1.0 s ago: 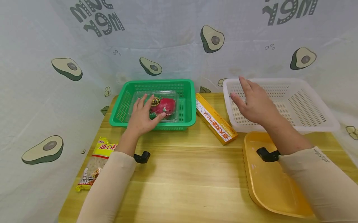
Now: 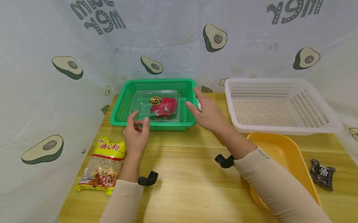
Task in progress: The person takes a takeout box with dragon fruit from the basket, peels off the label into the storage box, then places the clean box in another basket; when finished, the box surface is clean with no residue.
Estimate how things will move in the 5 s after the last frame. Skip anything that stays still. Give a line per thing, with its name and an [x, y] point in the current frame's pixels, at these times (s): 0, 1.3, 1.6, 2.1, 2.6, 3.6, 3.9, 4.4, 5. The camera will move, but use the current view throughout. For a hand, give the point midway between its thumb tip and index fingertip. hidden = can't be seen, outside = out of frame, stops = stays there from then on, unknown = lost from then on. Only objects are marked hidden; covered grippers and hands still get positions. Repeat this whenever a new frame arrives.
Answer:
clear takeout box with dragon fruit: [154, 105] [154, 106] [154, 106] [154, 106] [153, 106] [157, 100] [164, 99] [175, 100] [182, 113]
black and gold label sticker: [155, 100] [156, 101] [155, 102] [155, 102] [153, 102] [156, 95] [163, 92] [174, 93] [185, 107]
left hand: [149, 115] [139, 117] stops
right hand: [197, 95] [177, 97] [176, 98] [175, 101] [173, 102] [178, 94] [186, 92] [201, 95] [218, 107]

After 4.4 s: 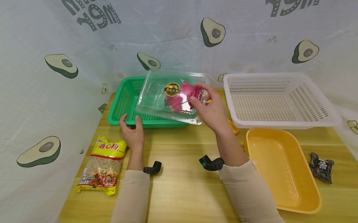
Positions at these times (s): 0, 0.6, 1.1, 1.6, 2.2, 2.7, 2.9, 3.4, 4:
clear takeout box with dragon fruit: [173, 97] [180, 109] [189, 126] [197, 142] [199, 157] stops
black and gold label sticker: [172, 89] [184, 103] [193, 122] [200, 138] [202, 153] stops
right hand: [200, 91] [217, 103] [227, 120] [236, 136] [235, 150] [234, 152] [233, 152] [232, 151] [237, 146]

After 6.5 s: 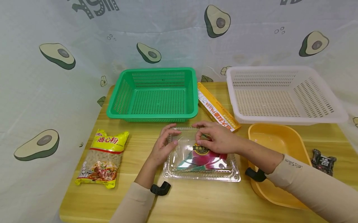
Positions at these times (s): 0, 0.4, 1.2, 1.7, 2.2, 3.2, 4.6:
black and gold label sticker: [202, 147] [202, 147] [203, 148] [203, 147] [203, 147] [204, 146] [207, 134]

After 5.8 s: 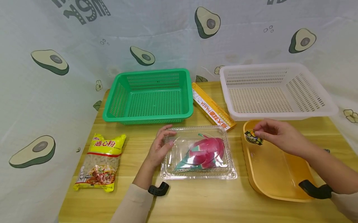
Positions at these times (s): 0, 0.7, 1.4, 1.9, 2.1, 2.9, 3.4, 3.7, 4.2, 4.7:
clear takeout box with dragon fruit: [198, 152] hidden hidden [199, 152] [198, 152] [198, 152] [199, 155] [197, 155] [198, 148] [204, 129]
black and gold label sticker: [253, 138] [255, 145] stops
right hand: [263, 134] [268, 138] [294, 111] [292, 114] stops

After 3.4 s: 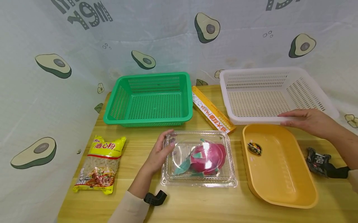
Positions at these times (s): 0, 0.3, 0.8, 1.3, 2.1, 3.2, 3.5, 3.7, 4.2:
clear takeout box with dragon fruit: [199, 158] [197, 158] [198, 151] [204, 133] [225, 97] [243, 92] [249, 97] [259, 99] [261, 99]
left hand: [179, 137] [180, 136] [176, 127] [179, 109] [201, 71] [248, 65] [253, 70] [250, 80] [239, 97]

